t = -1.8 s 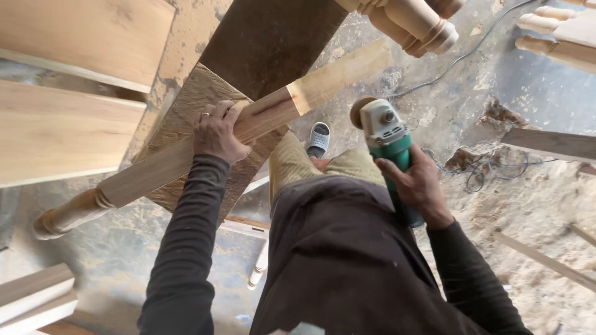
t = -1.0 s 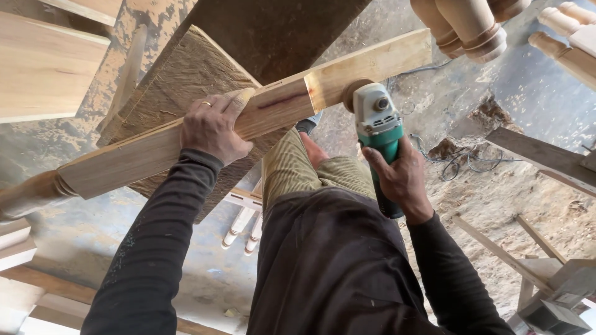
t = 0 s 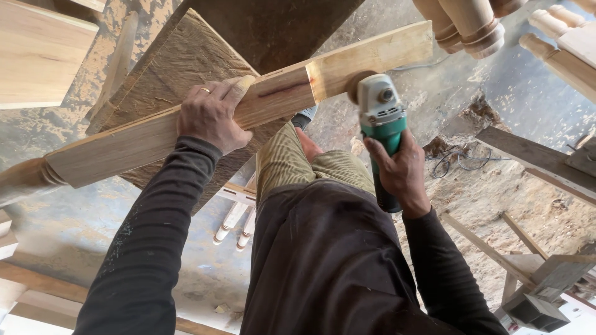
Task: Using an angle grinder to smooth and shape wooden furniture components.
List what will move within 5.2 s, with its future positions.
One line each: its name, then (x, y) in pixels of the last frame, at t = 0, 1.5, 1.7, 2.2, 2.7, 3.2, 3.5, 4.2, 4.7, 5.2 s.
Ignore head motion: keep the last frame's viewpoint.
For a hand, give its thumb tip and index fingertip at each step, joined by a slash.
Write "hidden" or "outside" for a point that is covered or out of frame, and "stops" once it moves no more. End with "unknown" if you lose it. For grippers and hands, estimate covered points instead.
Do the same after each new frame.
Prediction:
green and silver angle grinder: (385, 133) (367, 136) (374, 135) (368, 128) (366, 126) (365, 120) (376, 116) (361, 107) (368, 122) (370, 124)
right hand: (367, 139)/(383, 126) (350, 146)/(366, 129) (357, 143)/(373, 127) (352, 136)/(370, 121) (350, 135)/(366, 118) (348, 130)/(365, 112) (359, 125)/(372, 112) (343, 117)/(359, 103) (353, 133)/(367, 118) (354, 135)/(370, 117)

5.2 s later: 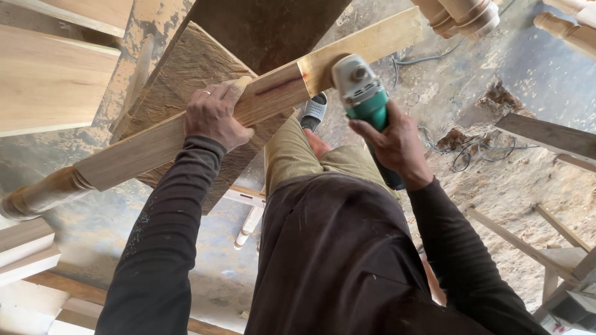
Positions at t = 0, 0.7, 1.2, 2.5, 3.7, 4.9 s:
green and silver angle grinder: (369, 114) (370, 123) (371, 120) (377, 108) (374, 113) (386, 104)
right hand: (352, 125)/(369, 107) (353, 130)/(370, 113) (354, 131)/(369, 113) (362, 117)/(374, 107) (359, 122)/(373, 110) (371, 111)/(382, 101)

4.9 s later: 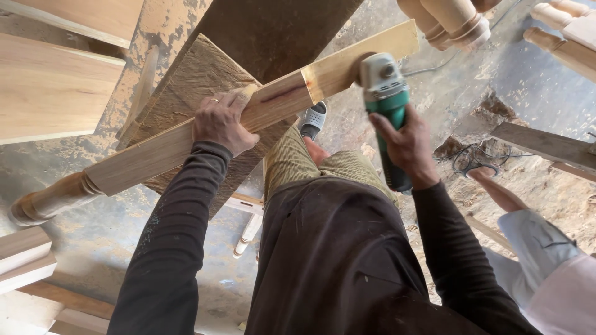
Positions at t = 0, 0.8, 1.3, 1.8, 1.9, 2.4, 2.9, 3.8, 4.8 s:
green and silver angle grinder: (387, 112) (360, 114) (361, 109) (370, 111) (363, 113) (377, 116) (373, 123) (366, 129) (396, 120)
right hand: (373, 118)/(383, 108) (344, 122)/(359, 105) (345, 117)/(359, 106) (354, 120)/(368, 106) (347, 122)/(361, 105) (360, 123)/(374, 111) (357, 131)/(370, 116) (351, 141)/(366, 125) (379, 126)/(396, 118)

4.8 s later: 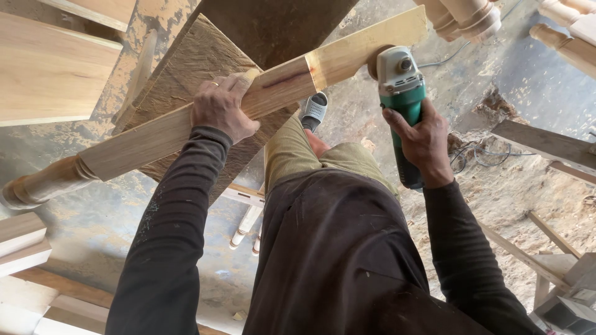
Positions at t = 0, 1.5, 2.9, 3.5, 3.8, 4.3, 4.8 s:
green and silver angle grinder: (403, 108) (366, 98) (390, 91) (429, 69) (414, 69) (363, 92) (366, 98)
right hand: (386, 113)/(403, 106) (353, 107)/(366, 94) (375, 97)/(389, 86) (415, 66)/(424, 68) (399, 68)/(408, 67) (347, 100)/(363, 87) (354, 99)/(360, 98)

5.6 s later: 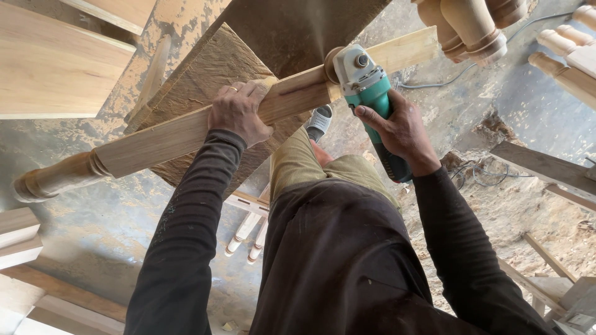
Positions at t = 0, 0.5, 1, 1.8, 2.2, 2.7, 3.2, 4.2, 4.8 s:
green and silver angle grinder: (371, 104) (375, 103) (374, 108) (373, 108) (377, 111) (372, 113) (380, 113) (375, 117) (375, 121)
right hand: (356, 111)/(368, 102) (356, 110)/(380, 102) (362, 113)/(370, 107) (358, 116)/(374, 106) (366, 115)/(373, 111) (360, 119)/(369, 111) (363, 121)/(381, 115) (358, 125)/(377, 116) (365, 126)/(371, 119)

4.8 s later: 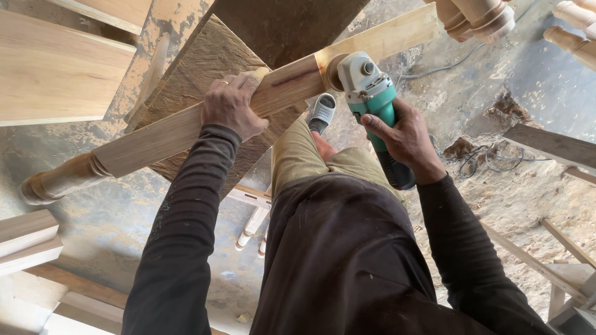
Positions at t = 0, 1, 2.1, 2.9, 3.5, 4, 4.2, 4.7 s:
right hand: (362, 117)/(369, 110) (365, 120)/(380, 109) (355, 126)/(374, 112) (357, 128)/(368, 115) (356, 128)/(384, 116) (356, 126)/(367, 114) (355, 126)/(367, 113) (359, 122)/(379, 109)

